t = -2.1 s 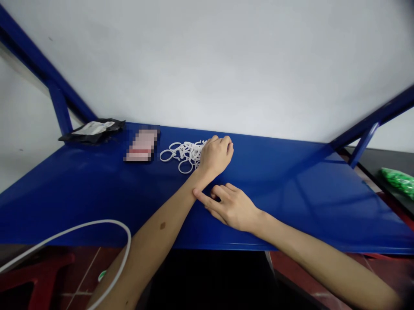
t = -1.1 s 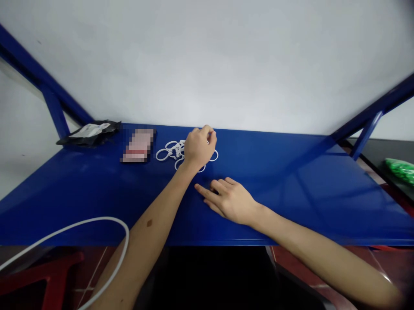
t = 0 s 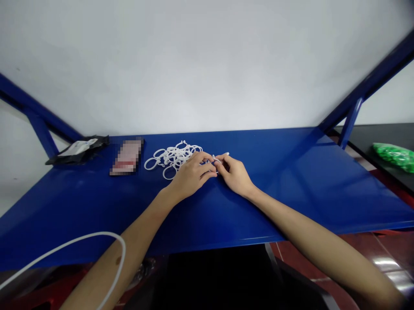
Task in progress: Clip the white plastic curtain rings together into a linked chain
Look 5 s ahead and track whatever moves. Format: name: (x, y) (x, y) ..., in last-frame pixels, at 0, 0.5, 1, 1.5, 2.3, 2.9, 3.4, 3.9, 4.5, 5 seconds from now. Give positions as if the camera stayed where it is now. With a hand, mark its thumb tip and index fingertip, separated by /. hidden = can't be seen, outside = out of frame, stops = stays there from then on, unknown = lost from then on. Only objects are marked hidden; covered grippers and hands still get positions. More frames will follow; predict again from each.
white plastic curtain ring: (214, 164) (213, 165) (212, 171) (228, 156) hidden hidden (237, 156) stops
white plastic curtain ring: hidden hidden (223, 160) (223, 160) (222, 164) (213, 166) (213, 170) (229, 154) hidden hidden
left hand: (215, 171)/(215, 171) (209, 162)/(210, 164) (209, 167)/(209, 172) (215, 169)/(221, 162) (216, 172)/(217, 170) (212, 161)/(213, 158) (213, 166)/(216, 166) (202, 161)/(209, 158) (209, 165)/(213, 168) (209, 162)/(210, 164)
right hand: (216, 162)/(212, 161) (215, 161)/(211, 162) (214, 168)/(217, 172) (228, 149)/(226, 153) (222, 167)/(221, 164) (217, 160)/(216, 159) (214, 166)/(220, 172) (226, 155)/(229, 158) (219, 157)/(217, 157) (215, 164)/(215, 165)

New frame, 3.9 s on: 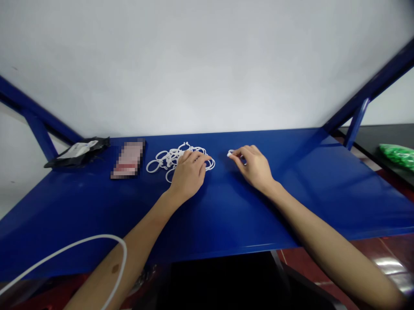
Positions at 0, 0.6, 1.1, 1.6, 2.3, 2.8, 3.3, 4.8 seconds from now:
white plastic curtain ring: (234, 156) hidden hidden (241, 162) hidden hidden hidden hidden
white plastic curtain ring: hidden (220, 164) (218, 169) (218, 176) (240, 161) hidden hidden hidden
white plastic curtain ring: hidden hidden hidden hidden (209, 164) (221, 167) (219, 173) hidden
left hand: (206, 163)/(213, 160) (213, 168)/(218, 170) (214, 165)/(214, 167) (215, 170)/(214, 178) (212, 169)/(210, 170) (216, 166)/(213, 161) (214, 166)/(216, 168) (212, 163)/(212, 165)
right hand: (230, 156)/(233, 159) (224, 159)/(222, 158) (220, 166)/(220, 168) (218, 175)/(220, 178) (230, 157)/(232, 156) (224, 161)/(222, 161) (220, 168)/(221, 172) (222, 162)/(220, 162)

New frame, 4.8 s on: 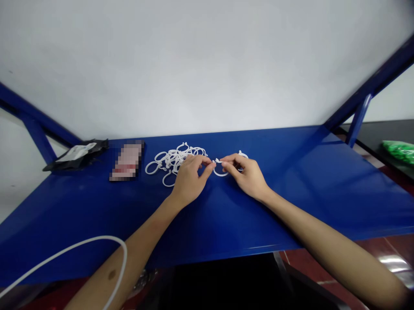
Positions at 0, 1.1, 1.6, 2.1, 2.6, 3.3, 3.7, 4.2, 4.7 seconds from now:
white plastic curtain ring: (221, 168) (240, 161) hidden hidden hidden hidden hidden hidden hidden
white plastic curtain ring: hidden hidden (215, 158) (221, 166) (218, 167) (223, 173) (225, 176) (239, 163) hidden
left hand: (212, 164)/(211, 166) (191, 157)/(185, 154) (212, 162)/(207, 151) (218, 167)/(217, 160) (215, 163)/(210, 164) (217, 168)/(218, 163) (215, 170)/(217, 167) (175, 157)/(186, 154) (185, 154)/(189, 150)
right hand: (222, 163)/(220, 162) (237, 155)/(235, 153) (218, 167)/(215, 160) (226, 160)/(223, 157) (220, 169)/(217, 167) (222, 165)/(220, 166) (224, 168)/(219, 173) (238, 155)/(236, 155) (229, 160)/(229, 156)

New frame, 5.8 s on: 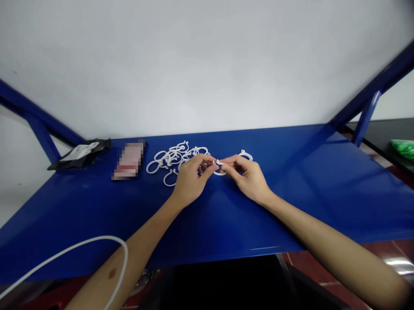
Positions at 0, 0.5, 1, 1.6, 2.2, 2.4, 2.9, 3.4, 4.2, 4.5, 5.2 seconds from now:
white plastic curtain ring: (219, 168) (219, 173) (220, 183) (233, 164) hidden hidden hidden hidden hidden hidden hidden
white plastic curtain ring: hidden hidden hidden (210, 169) (219, 167) (221, 178) (222, 180) (226, 174) hidden hidden hidden
white plastic curtain ring: hidden hidden hidden hidden hidden hidden hidden hidden (212, 159) (220, 165) (220, 171)
left hand: (216, 165)/(215, 163) (217, 165)/(215, 168) (214, 169)/(212, 172) (210, 173)/(208, 175) (212, 162)/(210, 158) (217, 167)/(214, 163) (216, 170)/(214, 162) (207, 167)/(203, 157) (212, 167)/(215, 165) (222, 173)/(223, 173) (217, 167)/(216, 166)
right hand: (222, 166)/(219, 164) (221, 169)/(222, 172) (221, 175)/(218, 181) (235, 155)/(232, 149) (224, 161)/(222, 159) (221, 168)/(218, 168) (221, 171)/(221, 174) (225, 166)/(222, 169) (223, 164)/(221, 164) (224, 162)/(225, 164) (222, 166)/(224, 169)

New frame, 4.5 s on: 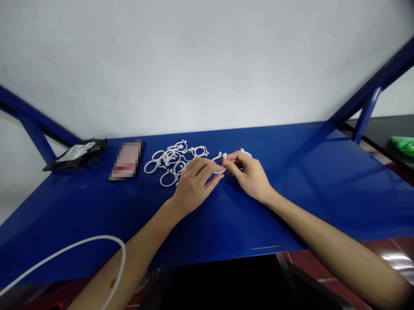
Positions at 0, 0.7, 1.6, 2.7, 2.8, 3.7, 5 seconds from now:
white plastic curtain ring: (219, 164) (219, 170) (234, 163) hidden hidden hidden hidden
white plastic curtain ring: hidden hidden hidden (217, 167) (217, 168) (230, 162) hidden
left hand: (221, 172)/(222, 172) (216, 166)/(215, 165) (189, 158)/(195, 157) (212, 163)/(210, 153) (213, 162)/(210, 156) (189, 157)/(192, 155) (213, 162)/(210, 159)
right hand: (223, 161)/(224, 163) (221, 165)/(223, 168) (233, 158)/(230, 156) (224, 163)/(219, 156) (223, 164)/(217, 158) (230, 156)/(230, 154) (224, 161)/(224, 161)

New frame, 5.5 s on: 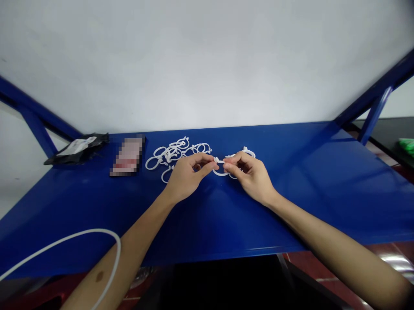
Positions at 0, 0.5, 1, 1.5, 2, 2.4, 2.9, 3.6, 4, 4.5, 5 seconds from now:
white plastic curtain ring: (221, 168) (221, 173) (235, 161) hidden hidden hidden hidden hidden hidden hidden hidden
white plastic curtain ring: hidden hidden hidden (208, 161) (221, 162) (220, 168) (223, 178) (237, 161) hidden hidden hidden
white plastic curtain ring: hidden hidden hidden hidden hidden hidden hidden hidden hidden (205, 164) (215, 159)
left hand: (216, 164)/(216, 164) (217, 169)/(216, 171) (196, 156)/(201, 158) (214, 164)/(211, 169) (214, 158)/(212, 156) (219, 161)/(210, 157) (221, 166)/(213, 165) (194, 158)/(192, 156) (193, 158)/(195, 159) (201, 157)/(198, 159) (212, 159)/(208, 159)
right hand: (224, 165)/(225, 166) (224, 168)/(227, 173) (234, 154)/(232, 155) (222, 168)/(222, 159) (226, 162)/(222, 154) (225, 163)/(221, 158) (223, 170)/(219, 172) (240, 152)/(237, 147) (229, 160)/(227, 153) (219, 170)/(217, 162) (219, 171)/(218, 166)

